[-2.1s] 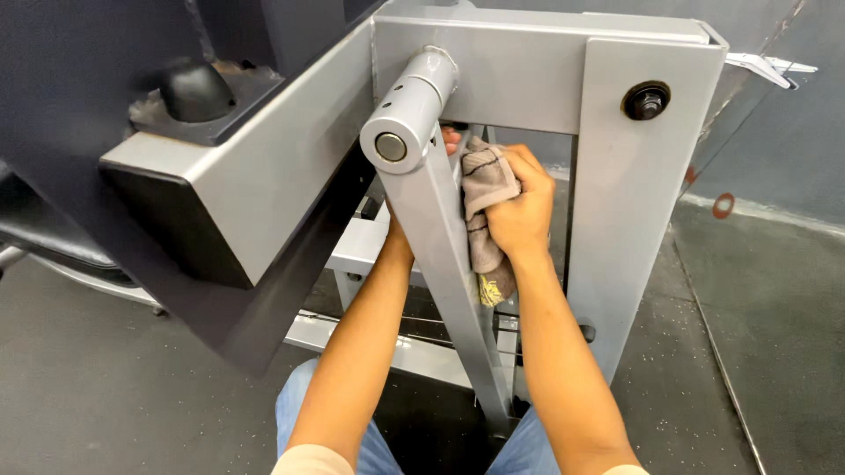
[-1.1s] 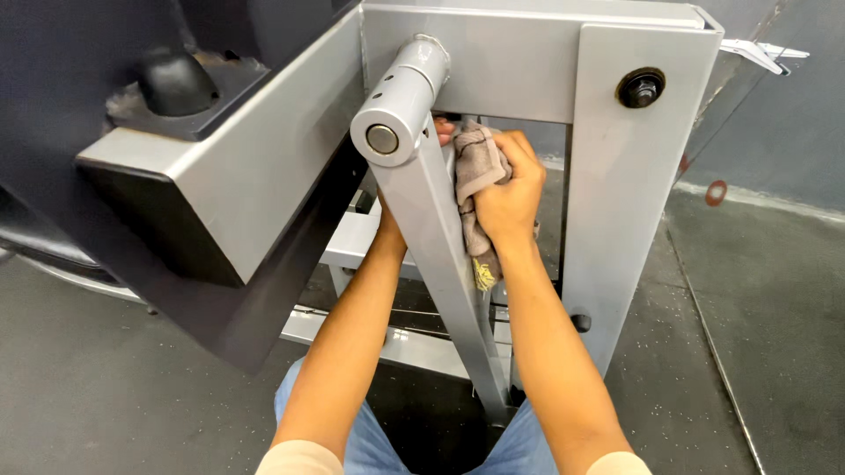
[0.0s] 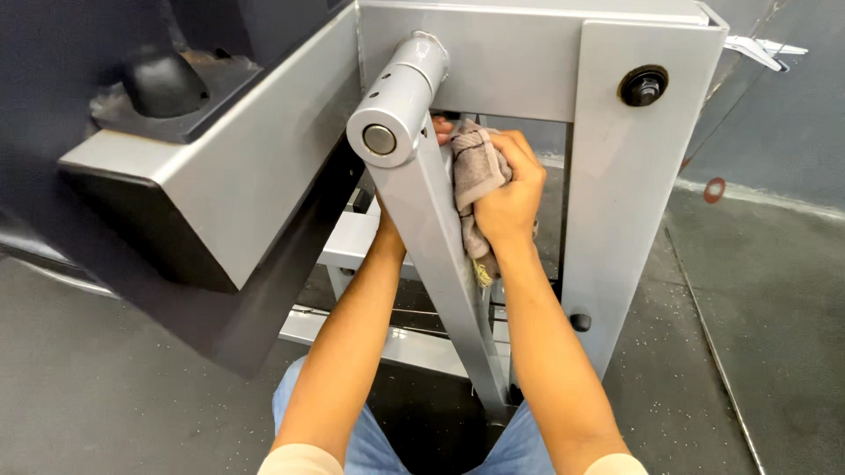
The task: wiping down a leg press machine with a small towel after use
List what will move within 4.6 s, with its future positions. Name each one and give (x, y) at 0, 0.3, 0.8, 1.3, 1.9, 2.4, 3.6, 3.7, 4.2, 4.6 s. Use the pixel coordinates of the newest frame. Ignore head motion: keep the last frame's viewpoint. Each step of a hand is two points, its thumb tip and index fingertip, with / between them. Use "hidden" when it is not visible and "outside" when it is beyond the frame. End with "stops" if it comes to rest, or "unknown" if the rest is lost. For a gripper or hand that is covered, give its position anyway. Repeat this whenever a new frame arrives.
small gray-brown striped towel: (478, 189) (476, 195) (476, 187) (478, 191) (480, 189) (479, 184) (477, 216) (474, 230) (460, 227) (456, 216)
left hand: (378, 163)/(436, 117) (379, 159)/(433, 116) (382, 157)/(431, 117) (383, 159)/(427, 121) (384, 157)/(425, 120) (384, 158)/(422, 123) (418, 204)/(407, 153) (416, 205)/(405, 153) (410, 185)/(398, 135) (395, 185)/(398, 141)
right hand: (473, 147)/(470, 144) (464, 157)/(466, 157) (469, 140)/(467, 142) (466, 156)/(468, 158) (471, 151)/(471, 152) (469, 146)/(472, 148) (457, 180)/(463, 183) (455, 199)/(464, 201) (436, 192)/(446, 192) (449, 186)/(440, 168)

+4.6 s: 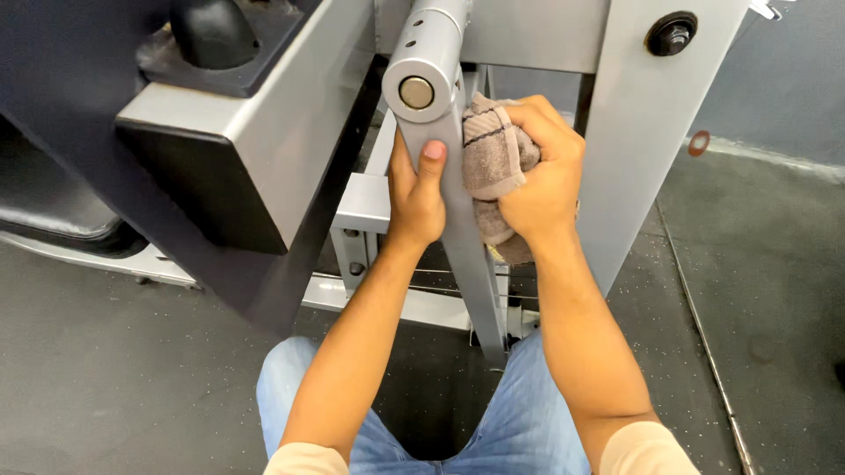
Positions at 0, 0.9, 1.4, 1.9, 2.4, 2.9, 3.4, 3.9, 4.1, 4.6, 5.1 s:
small gray-brown striped towel: (494, 172) (494, 183) (497, 194) (500, 200) (503, 209) (506, 224) (505, 233) (502, 243) (504, 234) (504, 234) (505, 242)
left hand: (432, 141)/(427, 94) (432, 138)/(425, 92) (430, 138)/(429, 100) (430, 140)/(426, 96) (430, 156)/(423, 110) (434, 183)/(415, 135) (431, 183)/(415, 138) (429, 187)/(413, 139) (431, 186)/(413, 138) (430, 188)/(413, 139) (433, 194)/(417, 146)
right hand: (487, 141)/(479, 122) (478, 144)/(486, 137) (480, 155)/(488, 151) (477, 161)/(488, 158) (480, 173)/(492, 170) (483, 192)/(497, 186) (485, 198)/(496, 198) (485, 207)/(494, 206) (489, 194)/(498, 194) (490, 194)/(498, 194) (492, 203)/(498, 200)

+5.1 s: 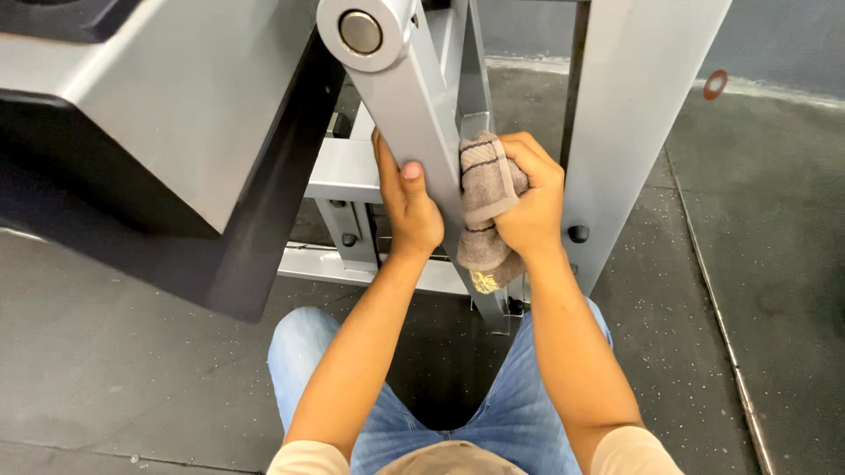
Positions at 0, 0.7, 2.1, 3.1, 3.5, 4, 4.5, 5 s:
small gray-brown striped towel: (488, 207) (485, 227) (491, 227) (494, 236) (493, 242) stops
left hand: (405, 158)/(386, 103) (406, 161)/(394, 111) (406, 161)/(390, 109) (434, 213)/(427, 174) (437, 214)/(439, 181) stops
right hand: (473, 164)/(480, 161) (465, 189)/(478, 188) (476, 187)/(484, 186) (482, 196)/(490, 194) (482, 204)/(490, 204) stops

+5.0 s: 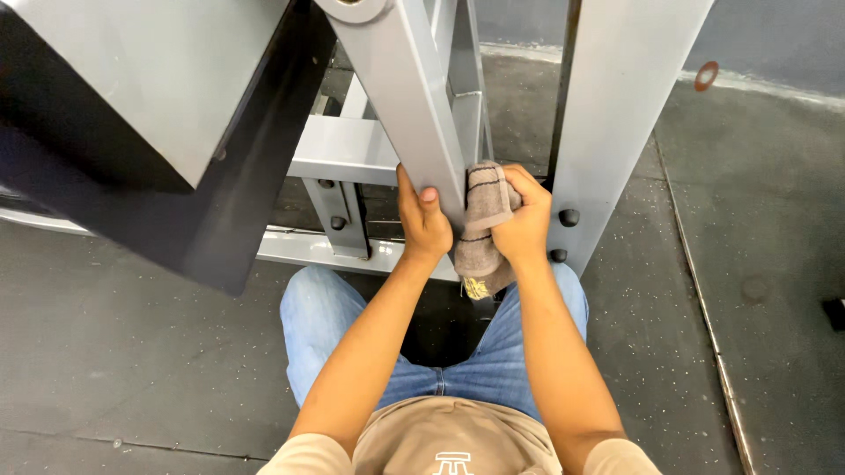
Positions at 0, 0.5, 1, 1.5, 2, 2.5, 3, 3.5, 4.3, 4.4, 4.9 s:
small gray-brown striped towel: (485, 226) (484, 230) (485, 233) (485, 236) (487, 239) (487, 250) (488, 252) (490, 258) stops
left hand: (425, 187)/(432, 158) (425, 188)/(431, 159) (426, 187)/(430, 156) (425, 185)/(427, 155) (431, 201)/(435, 173) (436, 200)/(431, 166) (436, 201)/(429, 164) (429, 204)/(430, 171) (434, 196)/(436, 177) (435, 198)/(438, 179) (430, 206)/(438, 181)
right hand: (476, 184)/(482, 182) (479, 189)/(483, 188) (479, 191)/(483, 189) (479, 196)/(484, 196) (479, 201)/(485, 197) (482, 214)/(488, 213) (484, 213)/(486, 214) (490, 220)/(490, 220) (488, 221)/(487, 222) stops

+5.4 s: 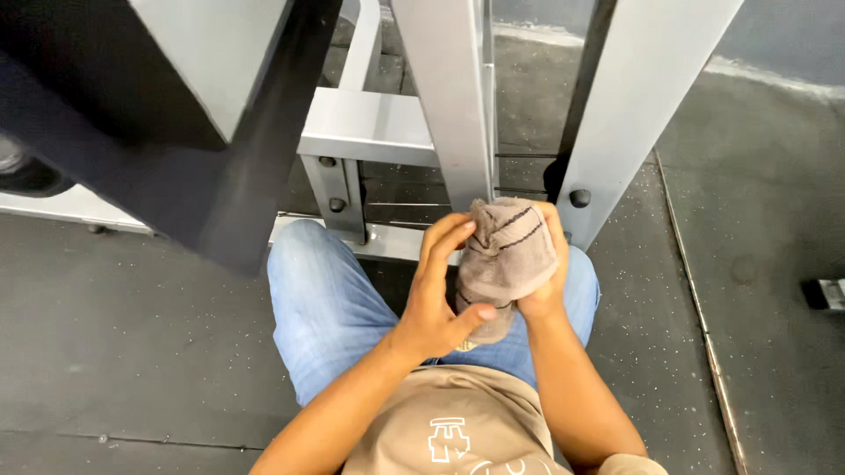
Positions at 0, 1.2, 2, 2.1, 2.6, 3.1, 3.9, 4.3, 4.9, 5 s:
small gray-brown striped towel: (503, 261) (394, 102) (389, 95) (398, 114) (400, 123) (406, 129) (409, 138) (403, 125) (414, 144) (412, 148)
left hand: (500, 313)/(472, 222) (375, 37)/outside (373, 19)/outside (384, 48)/(379, 13) (387, 58)/(387, 23) (395, 79)/(392, 47) (391, 72)/(394, 43) (390, 61)/(387, 27) (397, 77)/(400, 50) (403, 90)/(401, 62)
right hand: (501, 231)/(498, 229) (459, 74)/(456, 2) (475, 70)/outside (476, 69)/outside (479, 69)/outside (482, 72)/outside (484, 70)/outside (484, 72)/outside (481, 93)/outside (482, 97)/outside

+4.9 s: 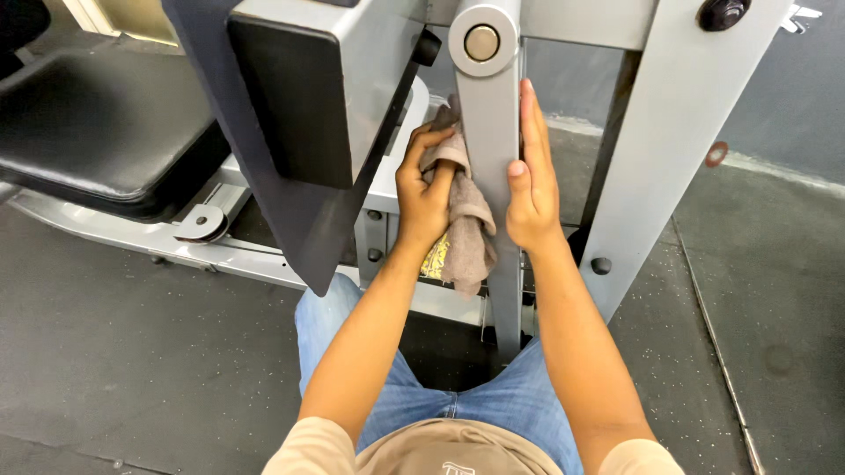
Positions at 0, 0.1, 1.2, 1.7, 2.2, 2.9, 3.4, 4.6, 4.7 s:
small gray-brown striped towel: (461, 201) (460, 203) (459, 205) (460, 206) (463, 214) (465, 226) (466, 227) (469, 242) (466, 237)
left hand: (452, 150)/(457, 132) (456, 160)/(458, 140) (454, 169)/(454, 148) (455, 171)/(454, 151) (456, 176)/(456, 156) (457, 182)/(460, 161) (456, 185)/(458, 165) (467, 211)/(465, 200) (464, 205)/(464, 194)
right hand: (520, 165)/(530, 93) (520, 167)/(529, 99) (518, 192)/(505, 179) stops

